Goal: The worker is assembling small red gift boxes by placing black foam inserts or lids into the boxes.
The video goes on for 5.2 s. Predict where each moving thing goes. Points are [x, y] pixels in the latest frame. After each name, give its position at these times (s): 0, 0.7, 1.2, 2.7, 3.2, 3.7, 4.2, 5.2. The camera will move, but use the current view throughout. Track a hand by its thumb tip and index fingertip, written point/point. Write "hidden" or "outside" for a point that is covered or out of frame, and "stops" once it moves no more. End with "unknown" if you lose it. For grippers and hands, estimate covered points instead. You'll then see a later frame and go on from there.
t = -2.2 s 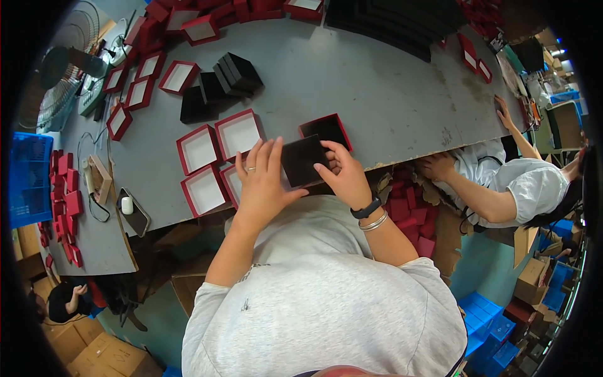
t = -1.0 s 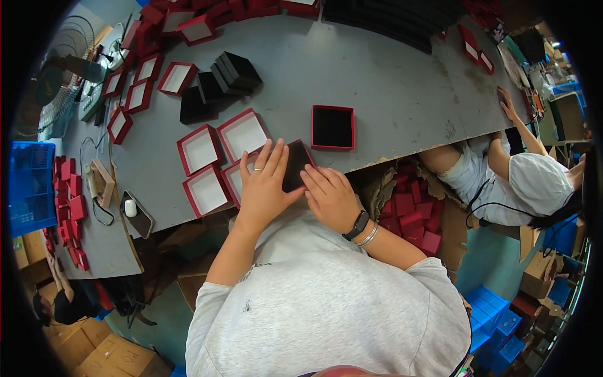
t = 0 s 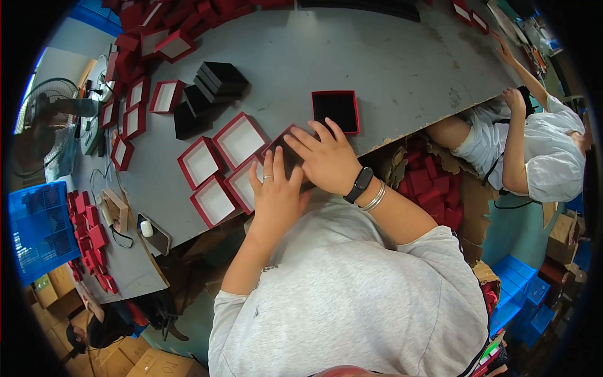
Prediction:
red box with black foam inside: [335, 111] [348, 102] [367, 83] stops
red gift box: [289, 151] [394, 84] hidden hidden hidden hidden hidden hidden
black foam insert: [288, 152] [393, 83] hidden hidden hidden hidden hidden hidden
red gift box with white interior: [243, 184] [243, 184] [251, 181] [260, 182] [255, 185] [253, 188] [259, 182] [261, 171]
red gift box with white interior: [215, 201] [215, 201] [215, 201] [226, 184] [230, 180] stops
black foam insert: [225, 75] [225, 75] [225, 75] [303, 110] [277, 165] [268, 170] [268, 172] [264, 168]
black foam insert: hidden hidden hidden [309, 121] [295, 121] stops
left hand: [304, 191]/[297, 168] [272, 195]/[261, 175] [286, 196]/[277, 183] [293, 185]/[274, 166] [288, 189]/[270, 176] [286, 186]/[266, 169] [288, 186]/[279, 174] [285, 184]/[274, 178]
right hand: [303, 160]/[292, 138] [361, 107]/[355, 88] [295, 128]/[286, 110] [309, 126]/[312, 79] [297, 184]/[279, 148] [289, 186]/[274, 149] [297, 185]/[282, 151] [308, 179]/[303, 173]

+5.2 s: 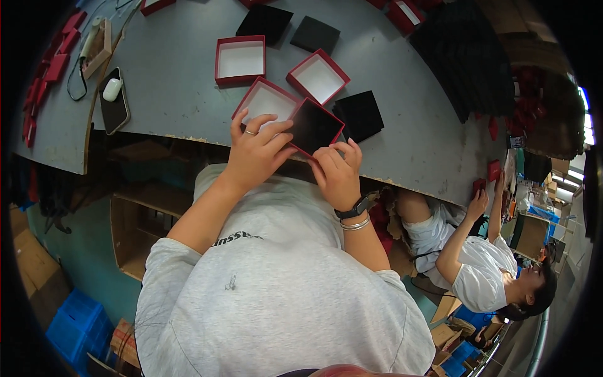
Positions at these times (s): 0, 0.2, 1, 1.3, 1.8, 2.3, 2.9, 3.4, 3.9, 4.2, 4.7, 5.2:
red gift box with white interior: [314, 128] [324, 138] [492, 171] stops
red gift box with white interior: [267, 105] [267, 105] [267, 105] [267, 105] [263, 130] [288, 125] [289, 132] [288, 128] [291, 122] [289, 123] [295, 122] [291, 126]
black foam insert: [314, 127] [325, 137] [495, 172] stops
black foam insert: [358, 123] [358, 123] [358, 123] [390, 108] [281, 123] [312, 124] [297, 128] [288, 122] [297, 120] [291, 120] [301, 121] [300, 119]
black foam insert: [360, 116] [360, 116] [360, 116] [398, 105] [285, 116] [319, 119] [301, 122] [322, 121] [338, 121] [325, 117] [354, 155] [305, 156]
left hand: [290, 152]/[288, 140] [302, 161]/[301, 136] unknown
right hand: [312, 163]/[314, 155] [327, 172]/[330, 166] [388, 134]/[410, 121] [370, 112]/[401, 101] [269, 146]/[283, 102] [299, 140]/[325, 103] [284, 151]/[296, 110] [303, 144]/[323, 101] [315, 138]/[337, 105] [310, 132]/[328, 103] [335, 159]/[332, 141] [293, 169]/[296, 139]

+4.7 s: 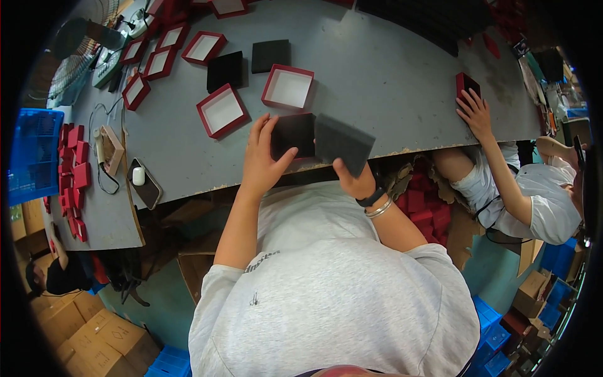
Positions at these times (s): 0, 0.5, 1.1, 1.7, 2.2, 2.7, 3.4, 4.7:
red gift box with white interior: [293, 138] [291, 142] [294, 142] [296, 143] [295, 146] [336, 111] [407, 58] [407, 58]
red gift box with white interior: [287, 88] [287, 88] [287, 88] [287, 88] [287, 88] [287, 88] [288, 118] [308, 141]
black foam insert: [293, 136] [292, 134] [291, 142] [295, 141] [295, 143] [337, 110] [409, 56] [409, 56]
black foam insert: [343, 144] [306, 164] [308, 149] [297, 180] [290, 192] [428, 117] [355, 71] [305, 139]
left hand: [295, 153]/[274, 116] [295, 165]/[274, 123] [298, 165]/[276, 122] [290, 165]/[275, 124] [288, 168]/[275, 123] [333, 142]/[326, 98] [286, 145]/[281, 139] [291, 157]/[284, 139]
right hand: [334, 154]/[329, 138] [307, 178]/[294, 153] [307, 163]/[302, 132] [313, 189]/[289, 163] [312, 205]/[276, 188] [420, 124]/[411, 112] [359, 78]/[344, 79] [298, 167]/[292, 137]

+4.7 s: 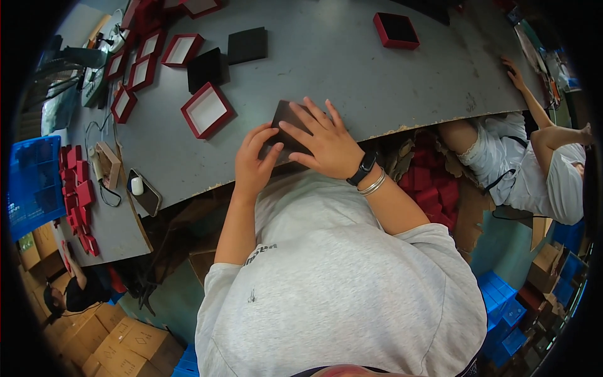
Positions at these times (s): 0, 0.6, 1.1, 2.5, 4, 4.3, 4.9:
red gift box with white interior: [296, 129] [298, 125] [301, 124] [299, 117] [402, 63] stops
red gift box with white interior: [206, 109] [206, 109] [206, 109] [206, 109] [244, 117] [242, 116] [306, 110]
black foam insert: [295, 127] [299, 124] [302, 122] [300, 118] [403, 62] stops
dark gray foam insert: [247, 45] [247, 45] [247, 45] [247, 45] [247, 45] [253, 58] [292, 113]
left hand: [284, 147]/[274, 129] [280, 147]/[270, 137] [286, 150]/[286, 133] [304, 158]/[288, 108] [247, 144]/[236, 138] [246, 141]/[234, 135] [297, 142]/[291, 128]
right hand: [292, 157]/[282, 126] [312, 164]/[302, 147] [300, 156]/[293, 123] [310, 143]/[311, 111] [258, 74]/[255, 39] [254, 75]/[261, 43] [307, 134]/[288, 122]

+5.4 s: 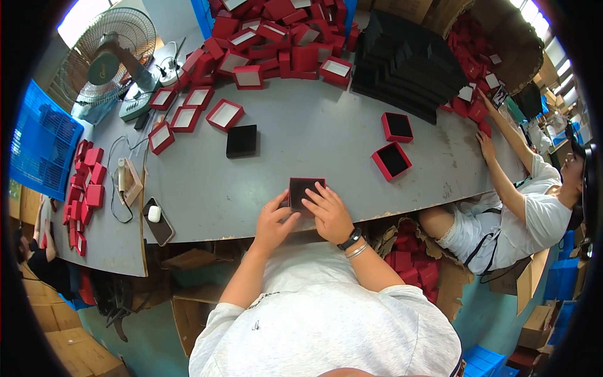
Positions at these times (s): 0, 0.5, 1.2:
left hand: [297, 217]/[293, 211] [295, 208]/[291, 197] [291, 203]/[287, 194]
right hand: [318, 212]/[305, 199] [319, 206]/[315, 193] [317, 199]/[321, 194]

